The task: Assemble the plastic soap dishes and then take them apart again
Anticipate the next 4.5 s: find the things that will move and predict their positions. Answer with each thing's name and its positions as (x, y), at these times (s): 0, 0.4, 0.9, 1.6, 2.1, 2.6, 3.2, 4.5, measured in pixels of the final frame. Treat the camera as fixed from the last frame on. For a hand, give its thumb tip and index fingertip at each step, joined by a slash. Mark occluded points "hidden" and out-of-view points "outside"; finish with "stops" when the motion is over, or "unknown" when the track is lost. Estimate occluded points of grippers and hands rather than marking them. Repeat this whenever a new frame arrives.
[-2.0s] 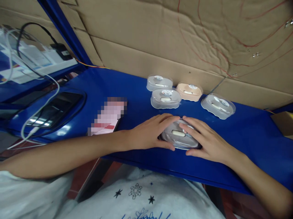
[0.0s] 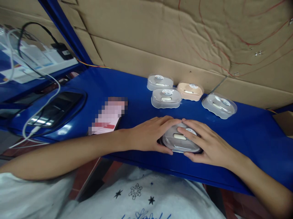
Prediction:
grey soap dish with clear lid: (180, 137) (182, 138) (180, 137) (181, 137) (260, 97) (244, 111) (249, 111) (249, 111)
clear soap dish lid with sticker: (167, 95) (167, 95) (167, 95) (167, 95) (167, 95) (165, 104) (179, 135) (191, 111)
grey slotted soap dish insert: (167, 99) (167, 99) (167, 99) (167, 99) (167, 99) (165, 107) (179, 141) (181, 136)
left hand: (173, 156)/(183, 122) (174, 157)/(184, 121) (172, 156)/(184, 121) (172, 154)/(185, 120) (163, 119)/(170, 100) (162, 119)/(164, 104) (174, 158)/(186, 130) (170, 149)/(183, 121)
right hand: (186, 151)/(178, 129) (186, 150)/(179, 128) (182, 152)/(176, 129) (182, 150)/(179, 128) (250, 100)/(270, 91) (233, 110)/(247, 105) (186, 168)/(183, 126) (191, 140)/(187, 118)

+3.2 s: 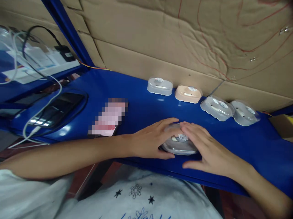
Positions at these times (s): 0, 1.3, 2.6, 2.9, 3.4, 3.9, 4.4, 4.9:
clear soap dish lid with sticker: (179, 136) (190, 113) (190, 113) (190, 113) (190, 113) (190, 113) (185, 128) (192, 126)
grey slotted soap dish insert: (179, 142) (180, 137) (204, 108) (203, 108) (193, 118) (199, 111) stops
cream soap dish base: hidden (179, 137) (181, 141) (182, 146) (183, 152) (183, 152) (174, 157) (173, 136)
left hand: (173, 159)/(185, 132) (169, 150)/(183, 123) (171, 151)/(183, 123) (170, 153)/(185, 132) (169, 160)/(183, 139) (170, 161)/(180, 142) (166, 176)/(170, 149) (170, 150)/(175, 128)
right hand: (185, 169)/(182, 127) (190, 141)/(186, 119) (204, 116)/(205, 106) (202, 117)/(204, 107) (195, 128)/(194, 113) (198, 119)/(199, 107) (186, 141)/(182, 122) (191, 139)/(190, 120)

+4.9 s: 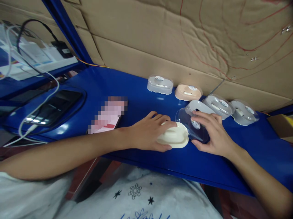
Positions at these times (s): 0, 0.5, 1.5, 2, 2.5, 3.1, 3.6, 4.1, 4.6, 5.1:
clear soap dish lid with sticker: (192, 125) (186, 131) (177, 136) (176, 135) (178, 135) (178, 133) (179, 134) (180, 134) (177, 133) (180, 128)
grey slotted soap dish insert: (201, 110) (201, 110) (201, 110) (201, 110) (201, 110) (199, 109) (195, 115) (192, 115) (184, 125) (182, 127)
cream soap dish base: (173, 135) (174, 131) (176, 140) (175, 139) (176, 139) (178, 136) (179, 137) (179, 137) (176, 136) (177, 140)
left hand: (170, 149)/(175, 127) (173, 151)/(177, 109) (175, 157)/(183, 123) (173, 153)/(182, 122) (173, 152)/(183, 122) (173, 150)/(181, 124) (171, 151)/(182, 130) (172, 150)/(180, 120) (172, 142)/(176, 109) (174, 144)/(178, 113)
right hand: (191, 138)/(190, 119) (187, 145)/(183, 127) (182, 152)/(174, 134) (181, 152)/(174, 132) (182, 152)/(175, 134) (192, 131)/(189, 114) (194, 124)/(197, 111) (192, 129)/(194, 112) (186, 141)/(182, 123) (185, 145)/(181, 126)

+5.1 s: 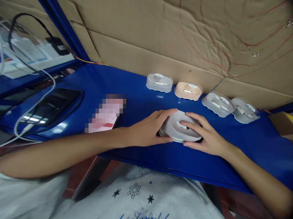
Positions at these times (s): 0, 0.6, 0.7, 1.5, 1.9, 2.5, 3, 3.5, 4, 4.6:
clear soap dish lid with sticker: (180, 127) (180, 128) (180, 128) (180, 124) (182, 110) (183, 111) (182, 115) (184, 120) (184, 115) (179, 126)
grey slotted soap dish insert: (182, 126) (181, 128) (182, 128) (199, 107) (203, 103) (179, 127) (179, 129) (177, 132) stops
cream soap dish base: (177, 139) (177, 135) (177, 135) (178, 130) (178, 130) (178, 130) (178, 130) (178, 130) (178, 130) (176, 131)
left hand: (174, 143)/(178, 111) (172, 145)/(179, 106) (172, 145)/(178, 105) (173, 135)/(178, 112) (173, 125)/(177, 99) (173, 124)/(177, 98) (173, 126)/(177, 103) (175, 132)/(179, 110) (175, 129)/(177, 107) (176, 149)/(179, 116)
right hand: (185, 144)/(180, 124) (184, 145)/(182, 125) (185, 145)/(182, 124) (196, 120)/(201, 107) (200, 114)/(202, 106) (181, 143)/(180, 123) (181, 145)/(179, 128) (180, 144)/(175, 131) (202, 146)/(199, 133) (186, 142)/(183, 120)

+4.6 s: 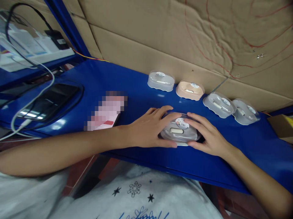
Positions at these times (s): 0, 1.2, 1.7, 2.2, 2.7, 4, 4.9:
grey soap dish with clear lid: (246, 112) (246, 112) (246, 112) (246, 112) (246, 112) (243, 110) (148, 93)
grey slotted soap dish insert: (179, 131) (178, 126) (178, 127) (178, 126) (179, 126) (181, 132) (179, 130)
cream soap dish base: (177, 131) hidden (177, 127) (176, 126) (177, 125) (179, 132) (179, 129)
left hand: (177, 148)/(180, 116) (172, 139)/(181, 115) (172, 141)/(180, 115) (171, 139)/(180, 116) (172, 138)/(179, 116) (170, 144)/(181, 123) (137, 98)/(143, 85)
right hand: (187, 142)/(185, 120) (184, 140)/(181, 121) (187, 138)/(185, 116) (186, 138)/(186, 115) (188, 137)/(186, 114) (233, 111)/(250, 105) (181, 144)/(179, 118)

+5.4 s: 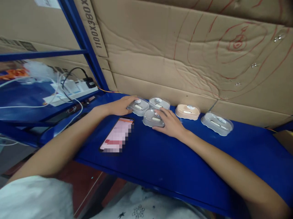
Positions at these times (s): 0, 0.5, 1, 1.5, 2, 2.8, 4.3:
grey soap dish with clear lid: (139, 106) (138, 99) (134, 98) stops
clear soap dish lid with sticker: (154, 116) (139, 110) (139, 108) stops
grey slotted soap dish insert: (154, 119) (139, 113) (139, 111) stops
cream soap dish base: (156, 120) (141, 114) (139, 111) stops
clear soap dish lid with sticker: (159, 102) (159, 102) (158, 101) (161, 123) (163, 137) (178, 145) (163, 107)
grey soap dish body: (159, 105) (159, 105) (156, 104) (159, 126) (162, 140) (178, 149) (187, 157)
left hand: (133, 111)/(140, 100) (132, 100)/(134, 94) (139, 111)/(142, 100) (141, 115)/(146, 105) (145, 141)/(153, 132) (168, 164)/(174, 132) (177, 173)/(181, 146)
right hand: (153, 129)/(154, 111) (137, 122)/(139, 105) (152, 108)/(154, 99) (161, 135)/(159, 121) (166, 154)/(162, 134) (178, 165)/(176, 142) (169, 119)/(166, 107)

